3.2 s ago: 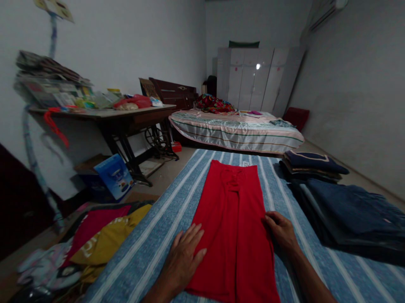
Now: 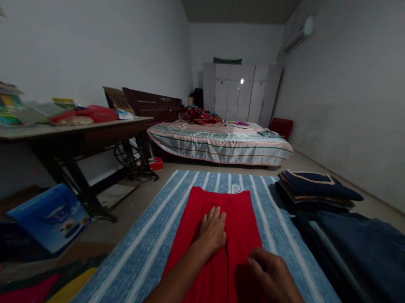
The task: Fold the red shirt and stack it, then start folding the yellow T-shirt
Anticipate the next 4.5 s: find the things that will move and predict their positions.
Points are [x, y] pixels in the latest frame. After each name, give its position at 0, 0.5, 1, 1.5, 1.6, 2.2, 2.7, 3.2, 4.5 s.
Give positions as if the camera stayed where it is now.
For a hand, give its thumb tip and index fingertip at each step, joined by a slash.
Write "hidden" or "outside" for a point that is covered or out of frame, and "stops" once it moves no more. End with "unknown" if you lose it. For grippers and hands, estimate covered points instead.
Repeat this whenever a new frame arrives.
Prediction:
red shirt: [218, 251] [219, 251] [221, 254] [221, 255] [220, 255] [212, 271] [209, 259] [209, 254] [223, 256]
left hand: [222, 235]/[224, 215] [218, 224]/[219, 221] [200, 206]/[198, 210] [197, 207]/[197, 204] [200, 206]/[199, 204] [186, 207]/[182, 202] [225, 193]/[221, 199] [214, 200]/[214, 200] [212, 203]/[213, 203]
right hand: [248, 261]/[249, 271] [224, 241]/[222, 244] [227, 242]/[222, 243] [231, 227]/[229, 232] [234, 224]/[234, 229] [241, 228]/[241, 226] [238, 227]/[237, 224] [230, 226]/[230, 227] [248, 192]/[244, 190]

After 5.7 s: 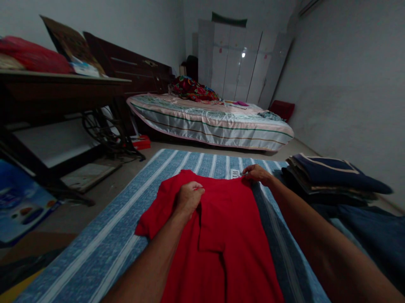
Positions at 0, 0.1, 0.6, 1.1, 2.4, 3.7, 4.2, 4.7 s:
red shirt: [214, 246] [214, 246] [214, 247] [213, 249] [212, 253] stops
left hand: [203, 191]/[204, 189] [203, 191]/[204, 189] [203, 189]/[203, 187] [201, 192]/[203, 191] [201, 192]/[201, 192] [200, 190]/[201, 188] [222, 205]/[226, 198] [249, 189]/[251, 183]
right hand: [245, 179]/[243, 175] [245, 180]/[243, 176] [245, 179]/[244, 178] [243, 180]/[243, 177] [240, 191]/[239, 188] [227, 230]/[230, 241] [228, 220]/[232, 208] [227, 219]/[230, 201]

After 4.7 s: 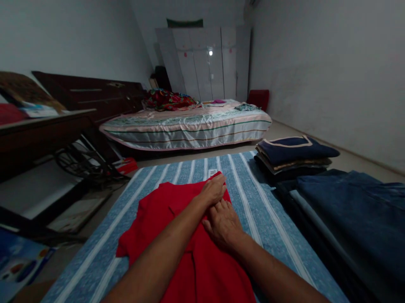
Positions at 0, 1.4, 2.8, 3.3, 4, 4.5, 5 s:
red shirt: [190, 251] [190, 251] [190, 268] [192, 261] [200, 252] [196, 250] [195, 249]
left hand: [224, 187]/[227, 180] [221, 198]/[224, 194] [130, 236]/[123, 244] [141, 221]/[139, 225] [206, 211]/[203, 217] [173, 193]/[171, 193] unknown
right hand: [204, 221]/[205, 203] [209, 220]/[210, 207] [204, 229]/[212, 221] [204, 229]/[211, 221] [212, 215]/[214, 195] [212, 224]/[204, 216] [212, 224]/[204, 217]

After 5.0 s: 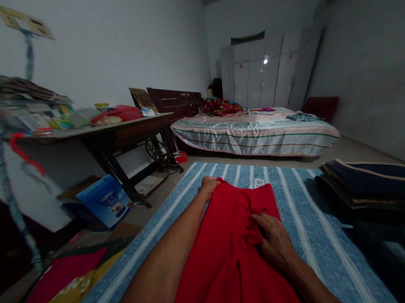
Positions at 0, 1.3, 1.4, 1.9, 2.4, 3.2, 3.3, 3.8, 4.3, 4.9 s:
red shirt: [235, 247] [236, 246] [236, 246] [237, 245] [243, 258] [243, 258] [243, 258] [243, 258] [243, 258] [250, 279]
right hand: [257, 230]/[249, 220] [257, 228]/[250, 221] [258, 225]/[250, 220] [256, 222]/[250, 219] [254, 223]/[250, 218] [252, 226]/[254, 216] [251, 229]/[253, 216] [254, 228]/[254, 223] outside/[245, 297] outside

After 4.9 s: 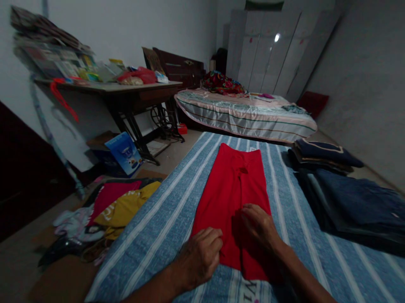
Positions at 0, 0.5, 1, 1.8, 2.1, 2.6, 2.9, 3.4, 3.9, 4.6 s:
left hand: [214, 253]/[224, 253] [208, 254]/[215, 250] [203, 251]/[209, 252] [204, 248]/[206, 252] [225, 229]/[224, 234] [239, 182]/[241, 180] [240, 178]/[243, 172] [240, 178]/[243, 173] [245, 179]/[247, 180] [263, 193]/[259, 186]
right hand: [245, 216]/[239, 214] [240, 232]/[234, 231] [234, 261]/[227, 259] [242, 260]/[237, 253] [247, 253]/[239, 250] [247, 245]/[238, 243] [242, 244]/[235, 242] [239, 245]/[230, 244] [242, 236]/[238, 241] [234, 240]/[236, 225]

